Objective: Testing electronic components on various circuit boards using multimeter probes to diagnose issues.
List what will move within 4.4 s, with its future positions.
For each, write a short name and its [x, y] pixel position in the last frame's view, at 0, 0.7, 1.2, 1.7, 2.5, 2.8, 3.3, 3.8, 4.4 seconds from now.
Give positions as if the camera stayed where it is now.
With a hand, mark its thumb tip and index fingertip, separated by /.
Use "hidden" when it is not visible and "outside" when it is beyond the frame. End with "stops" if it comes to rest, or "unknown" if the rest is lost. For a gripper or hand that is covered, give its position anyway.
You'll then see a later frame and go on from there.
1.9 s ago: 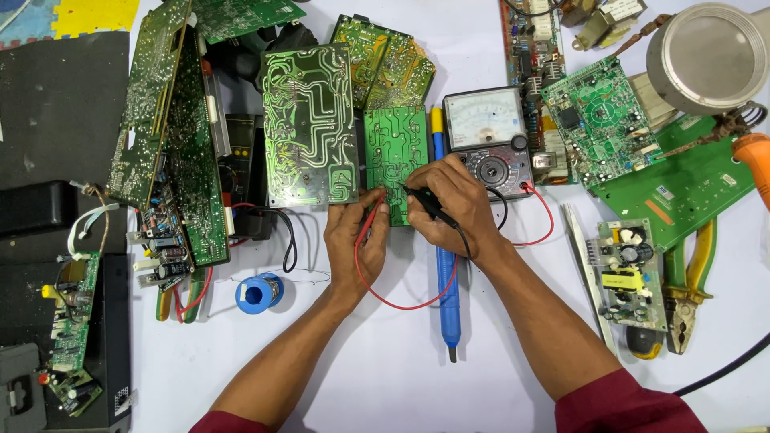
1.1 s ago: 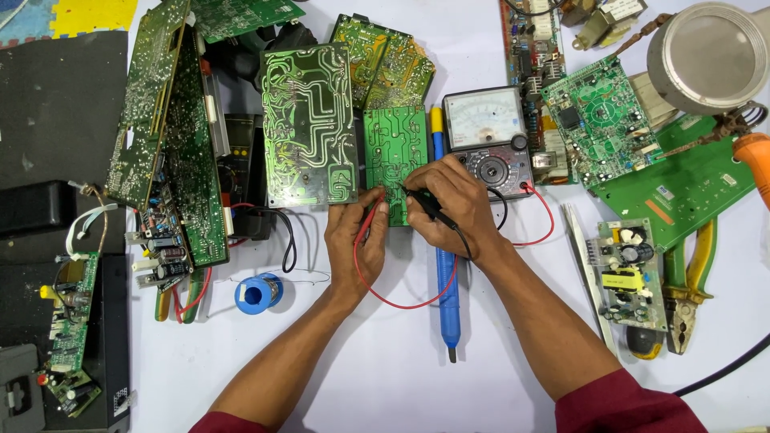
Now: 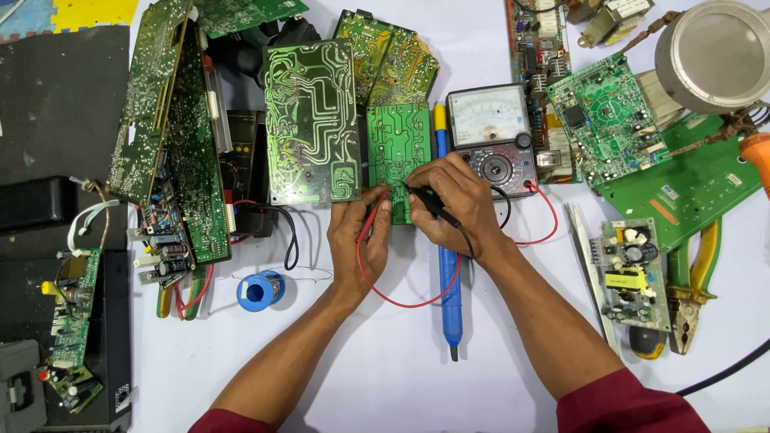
right hand: [410, 190]/[410, 191] [410, 190]/[410, 191] [412, 193]/[412, 194] [413, 191]/[415, 191] [416, 200]/[418, 202] stops

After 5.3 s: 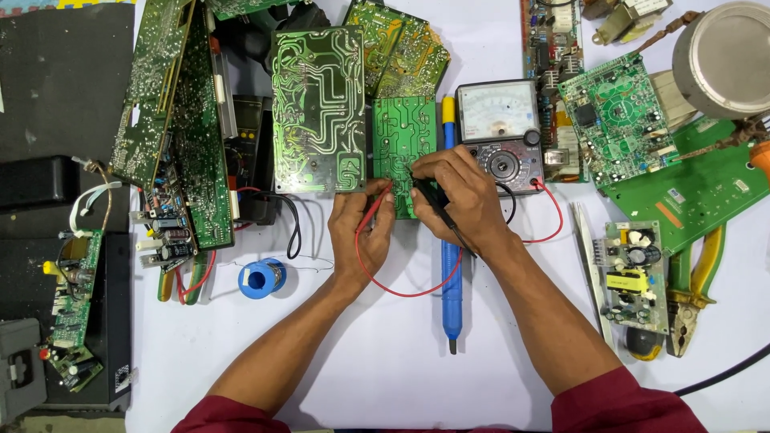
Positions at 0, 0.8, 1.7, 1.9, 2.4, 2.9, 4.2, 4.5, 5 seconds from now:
right hand: [413, 184]/[413, 181] [410, 177]/[414, 176] [407, 193]/[412, 194] [407, 194]/[414, 195] [404, 193]/[411, 195] [405, 193]/[408, 193] [404, 194]/[409, 194] stops

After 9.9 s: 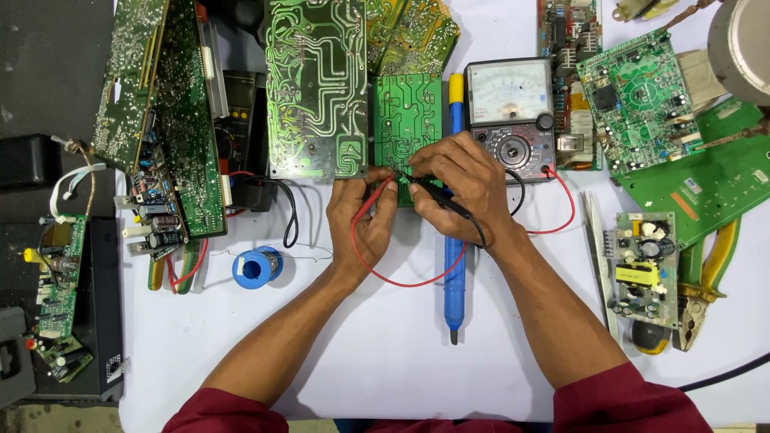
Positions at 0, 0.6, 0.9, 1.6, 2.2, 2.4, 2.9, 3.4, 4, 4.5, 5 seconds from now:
red multimeter probe: [371, 200] [370, 201] [370, 197] [370, 199] [369, 198] [369, 201] [370, 203] [372, 203] [398, 216] [421, 269] [408, 308]
black multimeter probe: [443, 198] [443, 198] [443, 199] [442, 199] [440, 196] [441, 198] [445, 200] [445, 200] [441, 195] [469, 209] hidden
blue desoldering pump with yellow cap: [455, 241] [455, 241] [455, 241] [455, 241] [455, 241] [455, 241] [455, 241] [455, 241] [455, 241] [455, 241] [477, 239]
left hand: [391, 186]/[388, 176] [391, 186]/[388, 174] [388, 181]/[385, 170] [390, 185]/[387, 173] [387, 183]/[386, 171] [388, 184]/[387, 174] [392, 189]/[391, 178] [396, 189]/[394, 179] [410, 202]/[407, 185] [417, 231]/[439, 204] [454, 269]/[485, 278]
right hand: [410, 180]/[415, 182] [410, 181]/[415, 181] [408, 180]/[414, 180] [409, 178]/[414, 180] [410, 177]/[417, 179] [412, 180]/[419, 182] [414, 184]/[424, 186] [415, 184]/[422, 186] [415, 170]/[421, 168] [497, 190]/[463, 172] [458, 215]/[473, 170]

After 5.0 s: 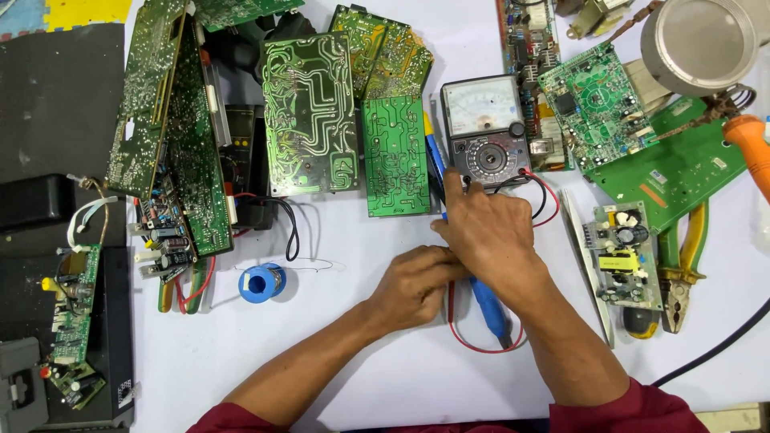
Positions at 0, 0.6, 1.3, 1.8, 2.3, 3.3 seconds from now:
black multimeter probe: hidden hidden [469, 208] [469, 208] [459, 222] [445, 243]
blue desoldering pump with yellow cap: [461, 238] [412, 220] [386, 229] [357, 231] [354, 231] [363, 233]
small bright green circuit board: [396, 156] [396, 156] [396, 156] [392, 154] [419, 157] [415, 149]
left hand: [443, 269]/[473, 275] [444, 248]/[438, 223] [395, 255]/[370, 202] [366, 263]/[338, 211] [365, 262]/[344, 212] [404, 315]/[416, 324]
right hand: [445, 221]/[455, 179] [418, 217]/[412, 188] [518, 187]/[528, 155] [364, 200]/[417, 139] [414, 205]/[447, 147] [459, 248]/[465, 242]

